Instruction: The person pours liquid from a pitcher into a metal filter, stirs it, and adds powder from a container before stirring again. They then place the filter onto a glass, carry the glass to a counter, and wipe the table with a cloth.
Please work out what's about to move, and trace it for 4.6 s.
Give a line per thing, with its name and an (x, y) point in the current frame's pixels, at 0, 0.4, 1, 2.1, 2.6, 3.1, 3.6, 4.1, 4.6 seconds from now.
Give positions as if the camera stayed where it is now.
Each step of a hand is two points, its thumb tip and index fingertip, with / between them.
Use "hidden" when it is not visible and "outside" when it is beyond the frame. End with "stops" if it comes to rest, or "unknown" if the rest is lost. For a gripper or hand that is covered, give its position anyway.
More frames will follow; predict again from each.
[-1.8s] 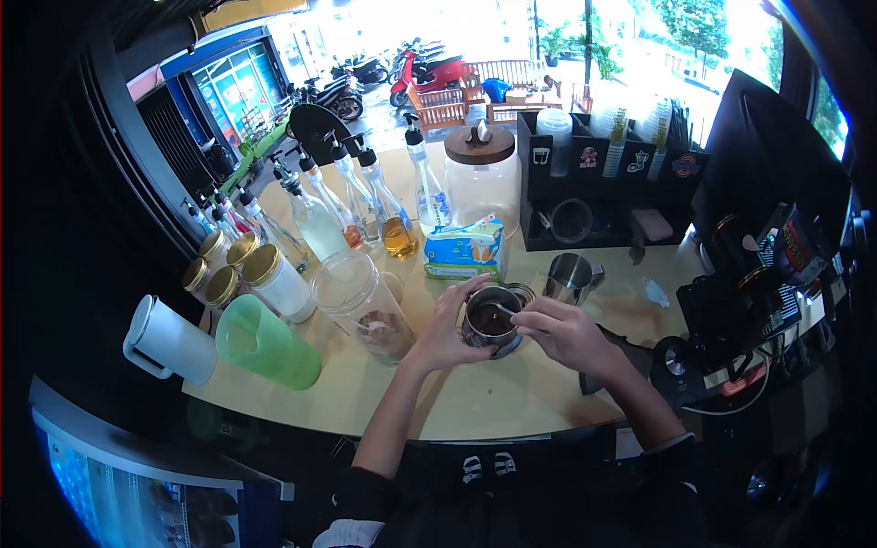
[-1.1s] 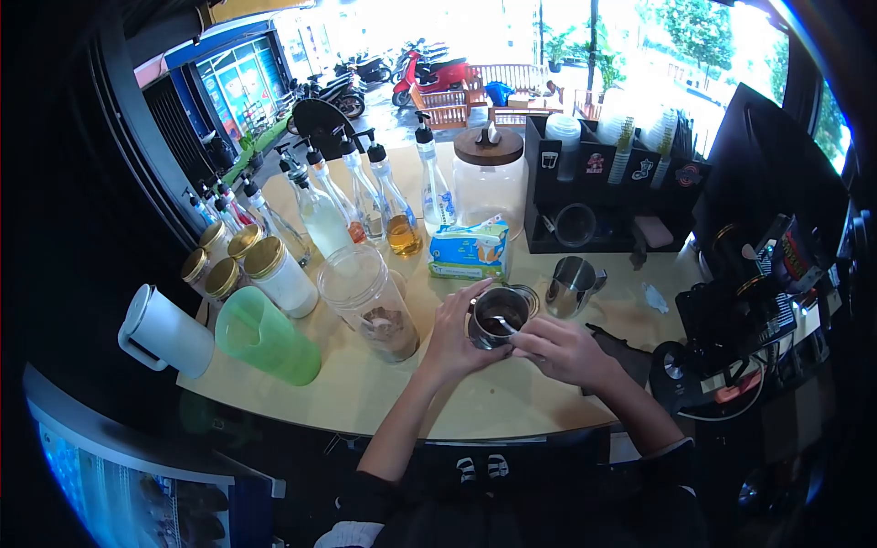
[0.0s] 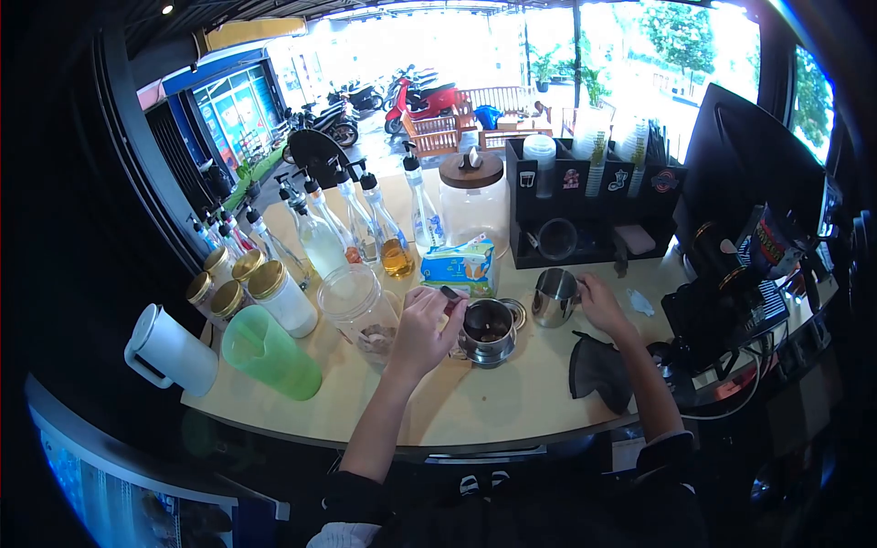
metal spoon: (458, 299) (450, 303) (448, 306) (451, 308) (442, 300) (442, 305) (443, 308) stops
small steel pitcher: (555, 297) (552, 299) (533, 289) hidden (510, 286) (508, 283) (517, 282) (509, 292) (518, 302)
left hand: (464, 303)/(464, 297) (448, 299)/(446, 293) (446, 298)/(442, 294) (448, 300)/(445, 293) (442, 295)/(438, 287) (441, 300)/(437, 291) unknown
right hand: (580, 281)/(578, 276) (575, 289)/(574, 297) (552, 265)/(567, 272) unknown

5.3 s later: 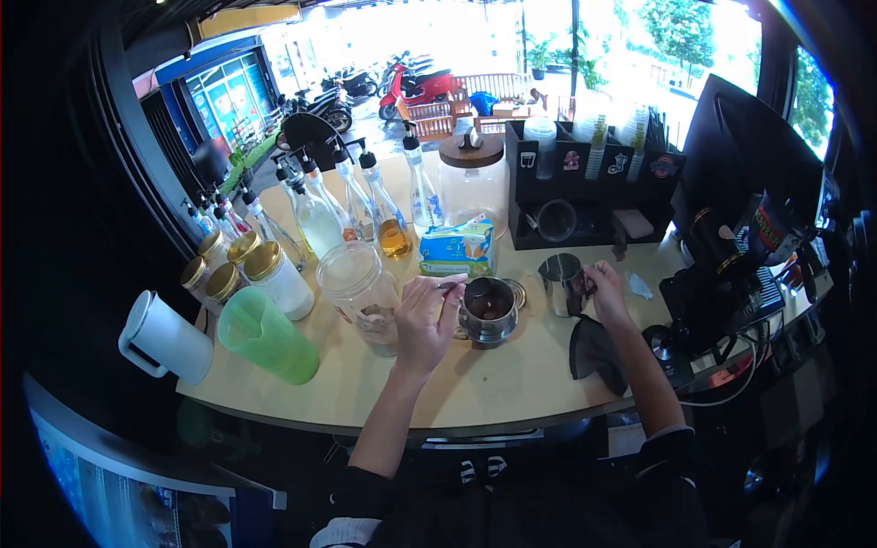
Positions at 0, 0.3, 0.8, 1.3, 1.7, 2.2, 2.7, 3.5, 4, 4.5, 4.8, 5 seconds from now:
metal spoon: (458, 286) (469, 287) (488, 282) (504, 301) (506, 293) (506, 288) (521, 281) (511, 271) (498, 267) (504, 256) (502, 255) (494, 263)
left hand: (460, 285)/(461, 275) (469, 288)/(473, 278) (506, 307)/(506, 283) (503, 325)/(473, 280) (501, 319)/(477, 271) (489, 315)/(478, 259) (479, 321)/(485, 259) (481, 321)/(486, 259) (477, 317)/(481, 256) (476, 316)/(481, 256) (478, 320)/(485, 260) (480, 323)/(486, 263)
right hand: (585, 261)/(591, 270) (591, 270)/(592, 271) (512, 301)/(500, 274) (512, 312)/(512, 300) (514, 306)/(513, 294) (518, 296)/(515, 292) (537, 263)/(523, 269) (518, 245)/(513, 260) (500, 243)/(495, 259) (505, 227)/(500, 246) (496, 230)/(496, 248) (486, 245)/(487, 255)

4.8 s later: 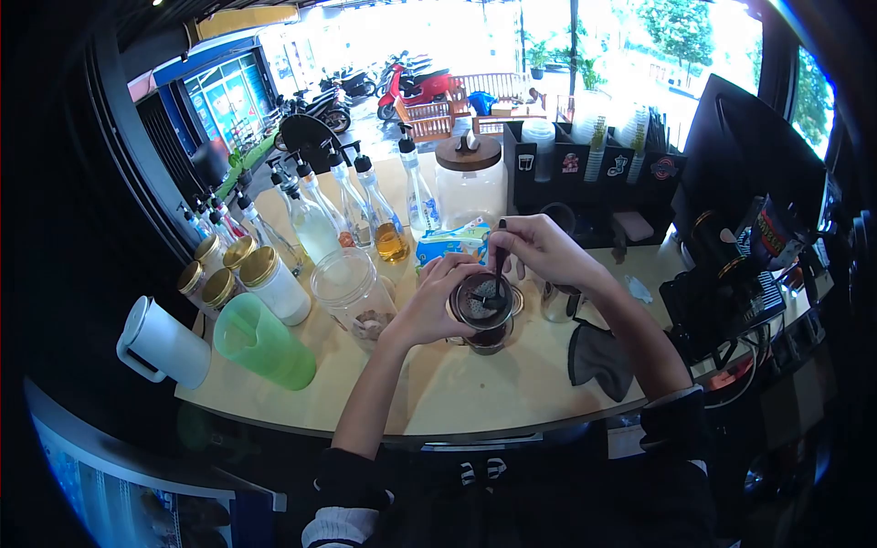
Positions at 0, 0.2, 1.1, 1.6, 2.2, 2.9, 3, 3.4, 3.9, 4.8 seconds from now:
metal coffee filter cup: (482, 300) (483, 302) (482, 302) (476, 291) (474, 289) (483, 286) (482, 282) (489, 310) (485, 308) hidden
metal spoon: (499, 263) (491, 271) (491, 277) (505, 271) (558, 293) (534, 333) (534, 331) (535, 336) (537, 338) (538, 349)
small steel pitcher: (559, 301) (559, 301) (559, 301) (559, 301) (559, 301) (559, 301) (559, 301) (559, 301) (559, 301) (578, 283)
left hand: (475, 328)/(481, 267) (476, 331)/(483, 269) (481, 328)/(479, 267) (485, 317)/(468, 260) (488, 310)/(457, 261) (497, 303)/(461, 258) (499, 303)/(463, 259) (499, 332)/(474, 281) (499, 330)/(472, 282) unknown
right hand: (492, 237)/(492, 256) (482, 253)/(483, 263) (480, 250)/(481, 266) (517, 232)/(507, 245) (612, 282)/(591, 286) (541, 343)/(536, 330) (541, 348)/(534, 335) (540, 360)/(532, 345) (540, 359)/(533, 346) (590, 272)/(591, 281)

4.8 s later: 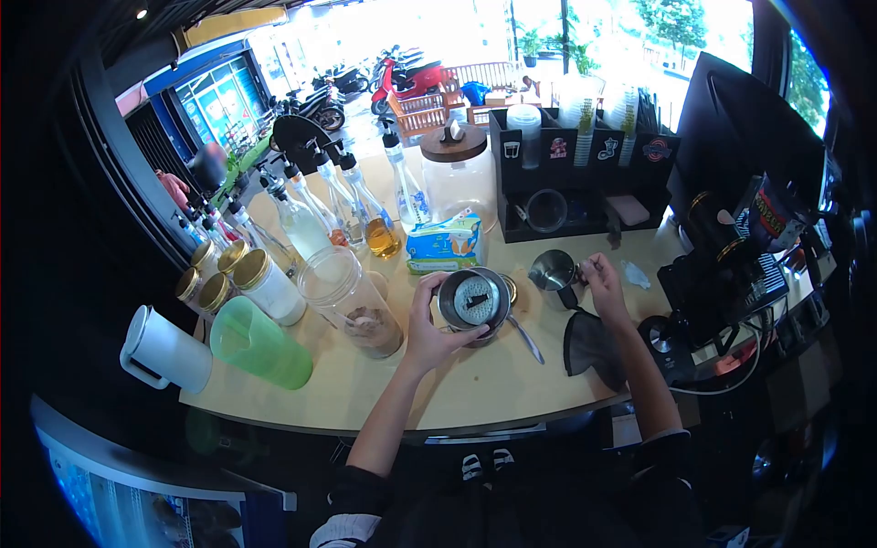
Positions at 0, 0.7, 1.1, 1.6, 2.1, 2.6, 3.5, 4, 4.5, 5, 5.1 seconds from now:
metal coffee filter cup: hidden (478, 302) (481, 304) (483, 307) (484, 310) (482, 307) (472, 299) (461, 286) (462, 284) (471, 301) (473, 303)
small steel pitcher: (556, 273) (510, 248) (494, 249) (494, 249) (496, 251) (498, 250) (500, 253) (547, 247) (568, 276) (564, 281) (562, 281)
right hand: (582, 259)/(584, 268) (528, 224)/(551, 224) (503, 224)/(529, 220) (500, 226)/(524, 221) (500, 230)/(522, 224) (501, 228)/(524, 223) (508, 235)/(527, 226) (564, 222)/(578, 233) (589, 254)/(594, 265) (590, 269)/(591, 279) (589, 272)/(591, 277)

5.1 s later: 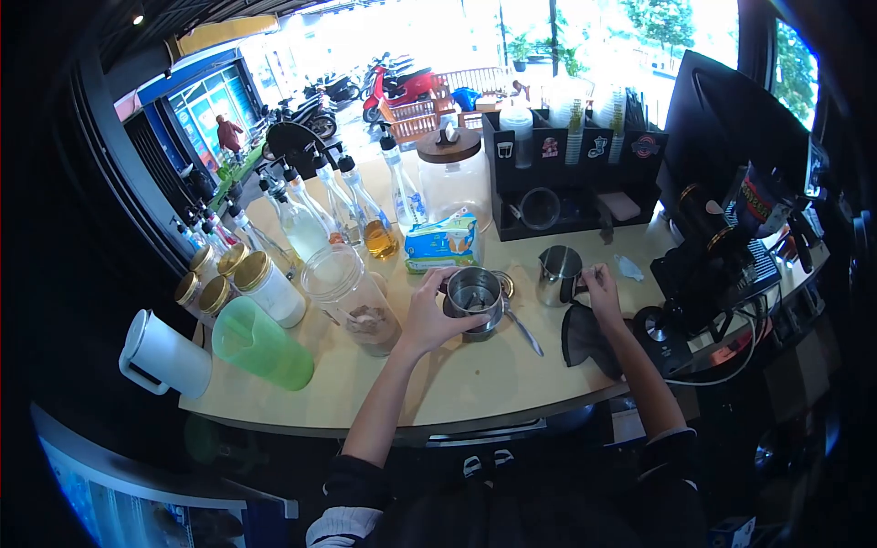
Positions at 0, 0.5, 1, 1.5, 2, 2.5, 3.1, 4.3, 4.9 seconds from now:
small steel pitcher: (558, 275) (537, 270) stops
clear plastic powder container: (352, 299) (352, 299) (360, 299) (385, 309) (385, 312) (386, 310) (386, 312) (360, 307) (356, 306)
white plastic scoop: (363, 316) (363, 316) (363, 316) (385, 332) (381, 338) (382, 337) (377, 333) (469, 251) (511, 274)
left hand: (486, 315)/(461, 267) (448, 327)/(409, 276) (390, 346)/(360, 299) (393, 361)/(365, 305) (393, 363)/(364, 307) (394, 363)/(366, 306) (393, 363)/(365, 306) (392, 361)/(370, 311) (392, 353)/(371, 313)
right hand: (583, 265)/(585, 270) (521, 244)/(530, 218) (326, 275)/(334, 273) (384, 332)/(376, 325) (377, 326)/(376, 317) (383, 321)/(387, 310) (375, 311)/(378, 314) (493, 245)/(478, 244) (536, 280)/(520, 269)

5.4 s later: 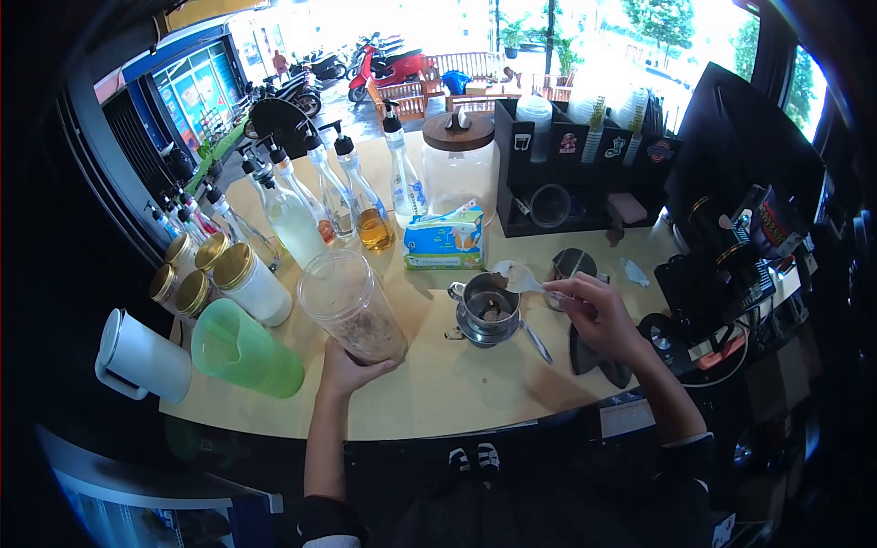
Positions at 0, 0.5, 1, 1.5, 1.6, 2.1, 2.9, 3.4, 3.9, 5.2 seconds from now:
small steel pitcher: (570, 271) (570, 271) (570, 271) (570, 271) (570, 271) (570, 271) (568, 283) (570, 286) (570, 295) (529, 268)
white plastic scoop: (529, 282) (522, 297) (517, 297) (379, 250) (354, 275) (351, 320) stops
left hand: (395, 362)/(368, 312) (395, 363)/(369, 313) (395, 364)/(369, 312) (390, 359)/(357, 305) (387, 356)/(351, 304) (345, 343)/(299, 320) (493, 334)/(460, 275) (493, 334)/(473, 291) stops
right hand: (563, 299)/(547, 285) (559, 318)/(542, 302) (557, 322)/(538, 306) (428, 261)/(401, 250) (380, 259)/(357, 249) (492, 241)/(481, 220) (596, 280)/(591, 290) (597, 283)/(596, 294) (605, 285)/(603, 297) (536, 240)/(562, 240)

